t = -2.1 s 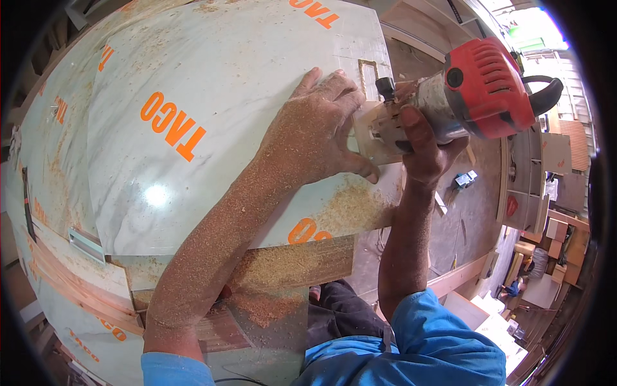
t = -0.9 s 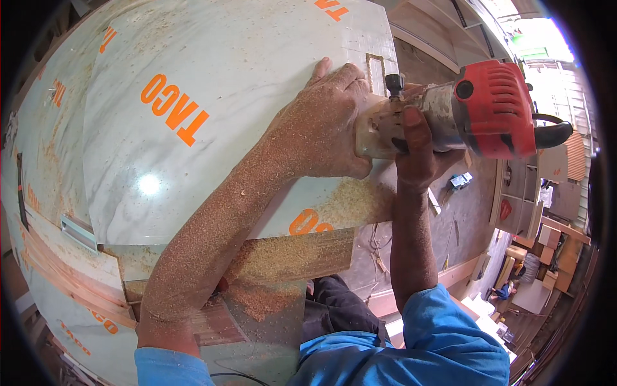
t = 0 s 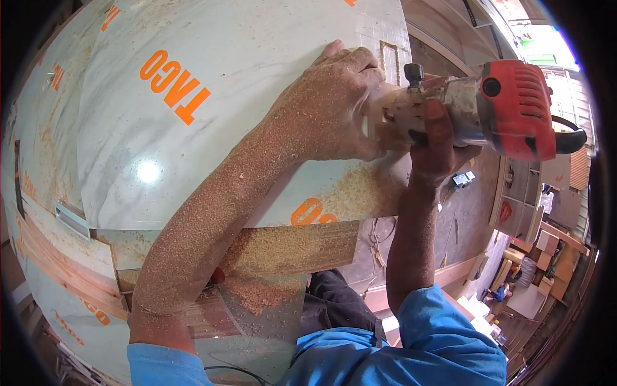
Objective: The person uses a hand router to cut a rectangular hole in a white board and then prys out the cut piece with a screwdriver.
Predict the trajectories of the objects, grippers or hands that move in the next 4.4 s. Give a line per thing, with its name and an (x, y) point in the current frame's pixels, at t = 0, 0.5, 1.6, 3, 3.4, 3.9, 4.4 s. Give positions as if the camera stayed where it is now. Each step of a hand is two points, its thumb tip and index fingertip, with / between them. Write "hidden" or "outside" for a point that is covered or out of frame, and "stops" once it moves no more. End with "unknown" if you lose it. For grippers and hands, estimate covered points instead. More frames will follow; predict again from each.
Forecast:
red and silver hand router: (480, 110) (482, 109) (462, 45) (464, 44) (463, 42) (465, 49) (474, 57)
left hand: (372, 141)/(378, 83) (380, 147)/(381, 77) (379, 105)/(371, 40) (387, 103)/(364, 45) (387, 100)/(362, 44) (387, 106)/(365, 47) (390, 96)/(372, 53)
right hand: (425, 100)/(451, 80) (433, 98)/(461, 83) (416, 38)/(440, 28) (422, 37)/(433, 25) (419, 36)/(427, 27) (414, 42)/(435, 29) (427, 54)/(456, 37)

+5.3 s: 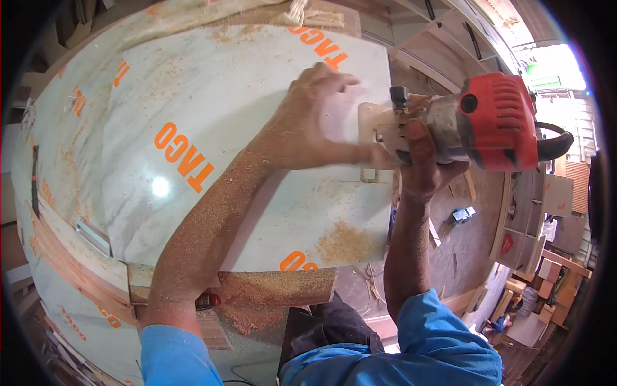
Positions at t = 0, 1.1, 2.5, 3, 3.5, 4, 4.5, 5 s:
red and silver hand router: (461, 125) (370, 357) (190, 354) stops
screwdriver with red and black handle: (212, 300) (212, 300) (212, 300) (177, 309) (176, 313) (180, 304) (280, 316) (437, 204)
left hand: (365, 152)/(352, 90) outside outside outside (293, 383)/(287, 380) (276, 378)/(269, 370) (211, 328)/(212, 320) (155, 170)/(129, 171)
right hand: (408, 122)/(440, 99) (352, 362)/(350, 325) (191, 248)/(184, 228) (194, 288)/(188, 270) (201, 297)/(179, 294) (190, 285)/(174, 267) (291, 285)/(278, 271) (439, 212)/(435, 191)

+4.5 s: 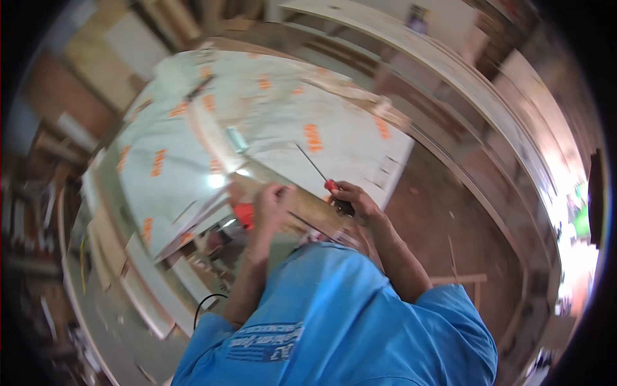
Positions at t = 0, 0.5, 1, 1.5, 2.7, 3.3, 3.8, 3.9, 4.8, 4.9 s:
screwdriver with red and black handle: (330, 185) (410, 206) (411, 196) (413, 187) (395, 190) (416, 188) (422, 163) (420, 160) (420, 170) (418, 165)
left hand: (292, 187)/(287, 194) (296, 140)/(281, 132) (297, 138)/(278, 128) stops
right hand: (336, 188)/(331, 190) (411, 212)/(415, 210) (414, 198)/(414, 207) (419, 189)/(422, 203) (398, 198)/(400, 209) (421, 199)/(428, 198) (430, 175)/(431, 168) (428, 170)/(428, 161) (426, 175)/(433, 181) (424, 170)/(430, 171)

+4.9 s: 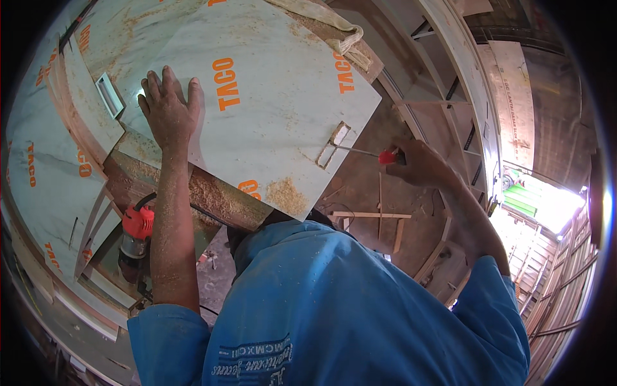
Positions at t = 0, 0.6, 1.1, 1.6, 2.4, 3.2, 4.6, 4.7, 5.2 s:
screwdriver with red and black handle: (385, 157) (381, 128) (385, 170) (387, 261) (337, 259) (368, 216) (355, 152) (337, 170) (318, 187)
small cut-out board piece: (327, 156) (328, 157) (317, 209) hidden hidden hidden hidden hidden hidden
left hand: (195, 82)/(166, 67) (195, 83)/(165, 68) (196, 82)/(165, 66) (207, 127)/(198, 124) (248, 306)/(242, 285) (267, 342)/(251, 319) (216, 123)/(189, 97) (194, 102)/(163, 82) (199, 90)/(166, 76)
right hand: (389, 161)/(395, 159) (388, 133)/(389, 132) (395, 169)/(390, 169) (386, 267)/(386, 265) (335, 262)/(337, 266) (356, 220)/(359, 214) (348, 155)/(353, 154) (335, 176)/(336, 175) (308, 187)/(310, 191)

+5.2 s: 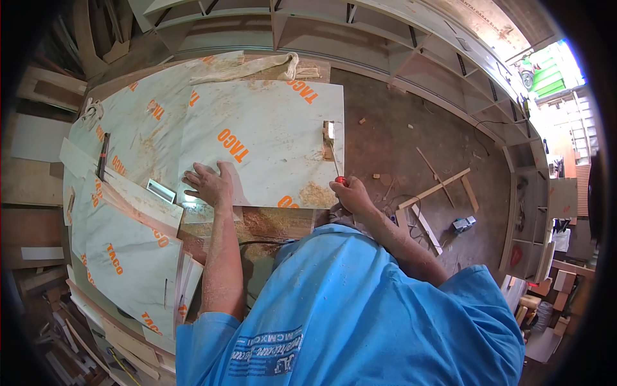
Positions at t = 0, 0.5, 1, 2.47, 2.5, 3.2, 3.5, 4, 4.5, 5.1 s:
screwdriver with red and black handle: (340, 179) (371, 164) (364, 182) (403, 164) (402, 157) (372, 141) (368, 137) (362, 157) (357, 175) (347, 185)
small cut-out board piece: (330, 130) (366, 106) hidden hidden hidden hidden hidden hidden hidden hidden
right hand: (331, 183)/(338, 187) (361, 164)/(368, 166) (359, 187)/(365, 184) (381, 168)/(389, 164) (390, 159)/(398, 156) (373, 145)/(381, 144) (365, 133)/(378, 139) (361, 150)/(367, 162) (355, 180)/(359, 178) (337, 188)/(346, 193)

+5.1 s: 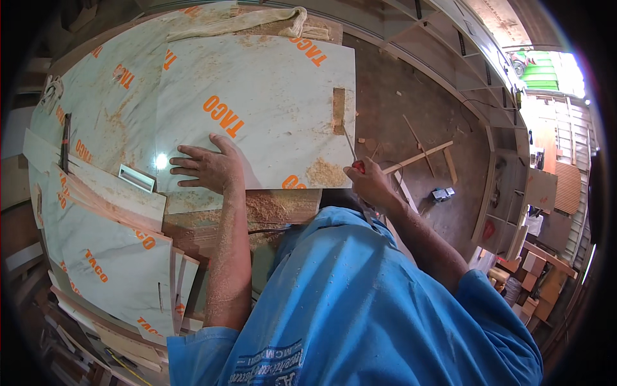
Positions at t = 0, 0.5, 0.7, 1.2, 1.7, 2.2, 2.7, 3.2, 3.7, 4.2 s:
red and silver hand router: (221, 275) (221, 275) (221, 275) (221, 275) (221, 275) (221, 275) (221, 275) (221, 275) (221, 275) (217, 262)
screwdriver with red and black handle: (357, 165) (355, 165) (352, 164) (354, 176) (345, 167) (359, 171) (364, 151) (349, 134) (224, 176) (206, 218)
right hand: (347, 168)/(354, 172) (349, 169)/(352, 174) (351, 169)/(351, 174) (353, 184)/(351, 186) (337, 168)/(341, 175) (360, 172)/(362, 179) (361, 152)/(361, 157) (343, 146)/(345, 141) (245, 203)/(239, 179) (217, 279)/(223, 270)

